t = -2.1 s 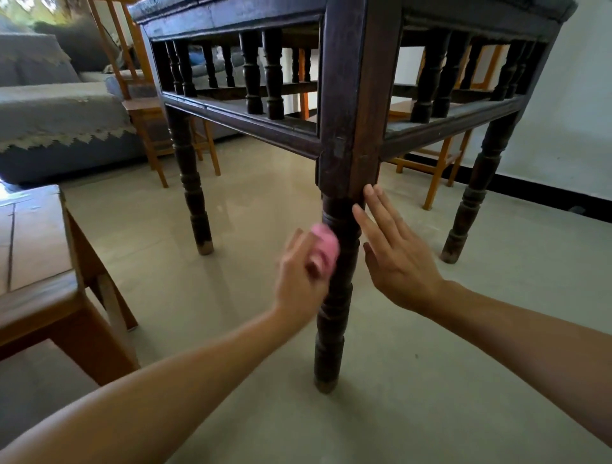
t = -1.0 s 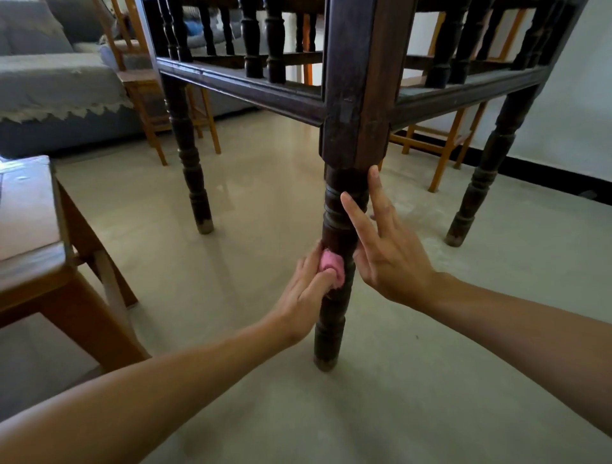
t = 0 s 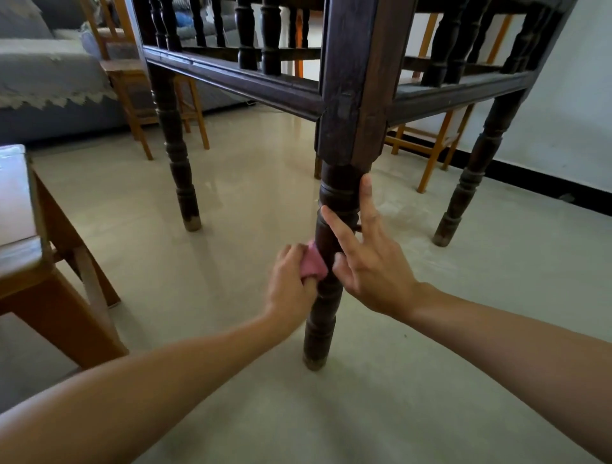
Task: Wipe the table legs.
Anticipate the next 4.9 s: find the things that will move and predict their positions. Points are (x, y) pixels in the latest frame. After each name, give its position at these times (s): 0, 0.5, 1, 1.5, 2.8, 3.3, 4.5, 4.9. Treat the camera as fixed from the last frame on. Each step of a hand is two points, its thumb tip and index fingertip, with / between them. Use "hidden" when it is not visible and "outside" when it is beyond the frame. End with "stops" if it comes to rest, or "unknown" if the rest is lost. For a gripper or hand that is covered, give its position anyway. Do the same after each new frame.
pink cloth: (313, 262) (334, 327) (310, 307) (313, 328) (313, 356) (320, 377) (368, 249) (348, 202)
left hand: (308, 270)/(311, 253) (328, 327)/(345, 317) (301, 315)/(311, 306) (306, 333)/(312, 322) (308, 363)/(311, 353) (319, 377)/(325, 381) (319, 252)/(332, 240) (311, 215)/(327, 204)
right hand: (335, 253)/(325, 206) (332, 247)/(324, 209) (332, 243)/(322, 215) (331, 241)/(322, 215) (321, 297)/(317, 262) (319, 296)/(316, 264) (381, 243)/(380, 244) (353, 207)/(354, 186)

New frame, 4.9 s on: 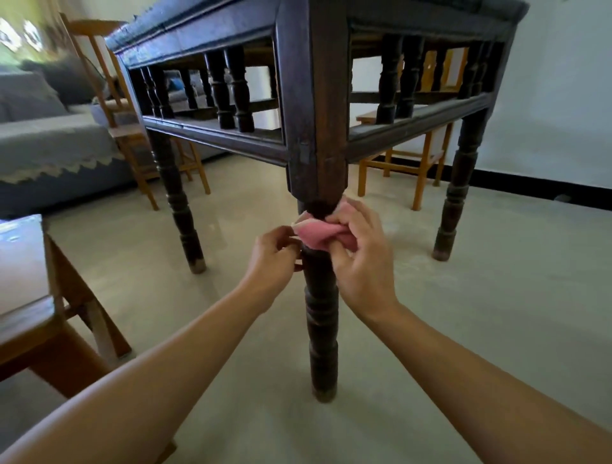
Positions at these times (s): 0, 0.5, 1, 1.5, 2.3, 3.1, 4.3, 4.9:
pink cloth: (323, 232) (371, 203) (330, 225) (348, 287) (342, 244) (347, 278) (358, 372) (358, 331)
left hand: (294, 248)/(308, 236) (292, 260)/(305, 251) (301, 266)/(310, 259) (293, 249)/(305, 241) (317, 227)/(298, 192) (316, 264)/(315, 222) (320, 316)/(333, 290) (316, 335)/(331, 301)
right hand: (328, 236)/(326, 218) (360, 207)/(377, 181) (322, 232)/(336, 209) (346, 282)/(341, 282) (334, 250)/(340, 214) (341, 274)/(335, 268) (346, 360)/(351, 382) (356, 334)/(351, 328)

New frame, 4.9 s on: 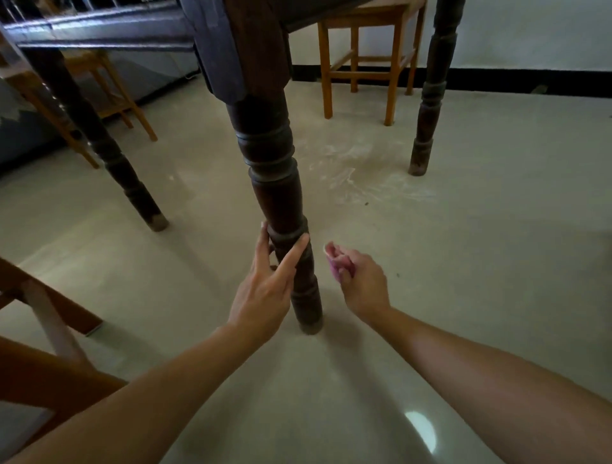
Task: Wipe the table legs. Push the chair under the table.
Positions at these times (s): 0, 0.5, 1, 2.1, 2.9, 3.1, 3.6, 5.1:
pink cloth: (338, 261) (328, 272) (331, 286) (347, 304) outside hidden hidden hidden
left hand: (291, 273)/(301, 234) (299, 293)/(307, 251) (300, 307)/(316, 279) (287, 333)/(294, 308) (72, 14)/(124, 34) unknown
right hand: (337, 264)/(330, 259) (327, 271)/(319, 271) (329, 289)/(323, 291) (356, 313)/(360, 312) outside/(513, 35) unknown

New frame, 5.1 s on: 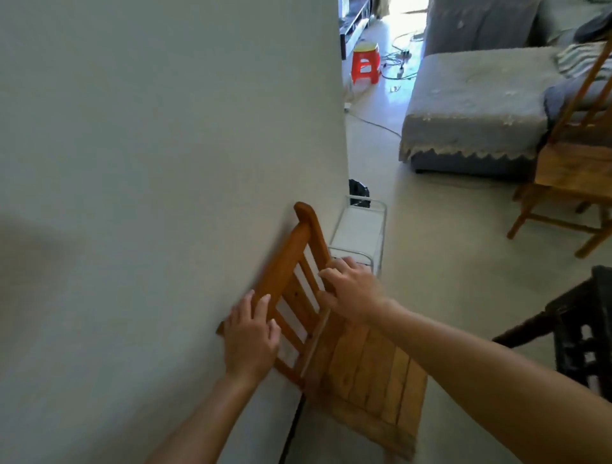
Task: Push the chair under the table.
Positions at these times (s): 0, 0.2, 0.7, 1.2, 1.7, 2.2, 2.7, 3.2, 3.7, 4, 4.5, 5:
wooden slat-back chair: (330, 344) (319, 346) (326, 343) (373, 403) outside outside (406, 452) outside outside outside (567, 381) (552, 349)
left hand: (272, 325)/(266, 301) (260, 328)/(253, 314) (265, 326)/(267, 334) (318, 382)/(319, 397) outside outside (361, 326)/(359, 302) (468, 394)/(446, 394) (575, 396)/(545, 392) (572, 348)/(550, 347) (582, 284)/(557, 285) (561, 313)/(559, 296)
right hand: (316, 289)/(317, 270) (266, 288)/(263, 266) (271, 291)/(273, 289) (309, 333)/(315, 330) (372, 417)/(368, 410) outside/(377, 422) outside/(437, 438) outside outside outside (594, 444)/(611, 438) (545, 401)/(582, 410)

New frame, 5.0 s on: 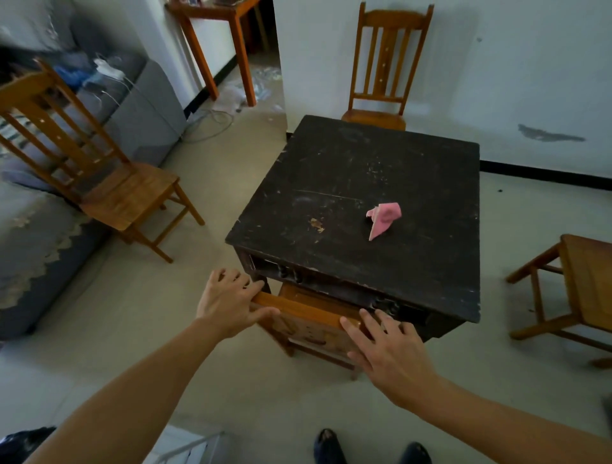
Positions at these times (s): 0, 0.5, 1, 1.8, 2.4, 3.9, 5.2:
wooden slat-back chair: (308, 323) (307, 332) (305, 346) (426, 314) stops
wooden slat-back chair: (580, 287) (580, 287) (580, 287) (580, 287) (580, 287) (580, 287) outside
left hand: (278, 306)/(257, 291) (273, 318)/(249, 306) (269, 311)/(252, 302) (609, 218)/(595, 200) outside outside outside
right hand: (351, 347)/(349, 319) (366, 372)/(345, 328) (342, 393)/(327, 351) outside outside outside outside

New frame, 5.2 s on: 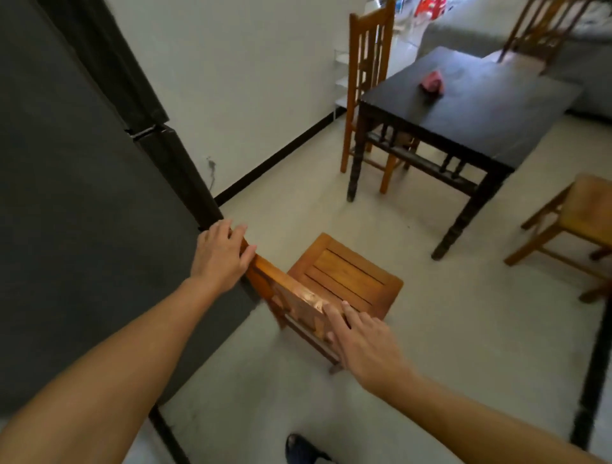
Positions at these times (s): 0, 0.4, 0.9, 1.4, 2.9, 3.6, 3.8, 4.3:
wooden slat-back chair: (320, 297) (356, 311) (373, 274) (385, 236) (401, 183) (395, 177) (389, 218) (389, 218)
left hand: (254, 245)/(244, 227) (346, 288)/(324, 289) (385, 236)/(358, 232) (385, 173)/(364, 170) (395, 86)/(381, 95) (431, 79)/(416, 85) (494, 88)/(482, 92) outside
right hand: (328, 329)/(324, 296) (444, 386)/(442, 361) (482, 274)/(480, 281) (464, 189)/(474, 194) (442, 102)/(452, 117) (457, 97)/(466, 100) (526, 121)/(535, 120) outside

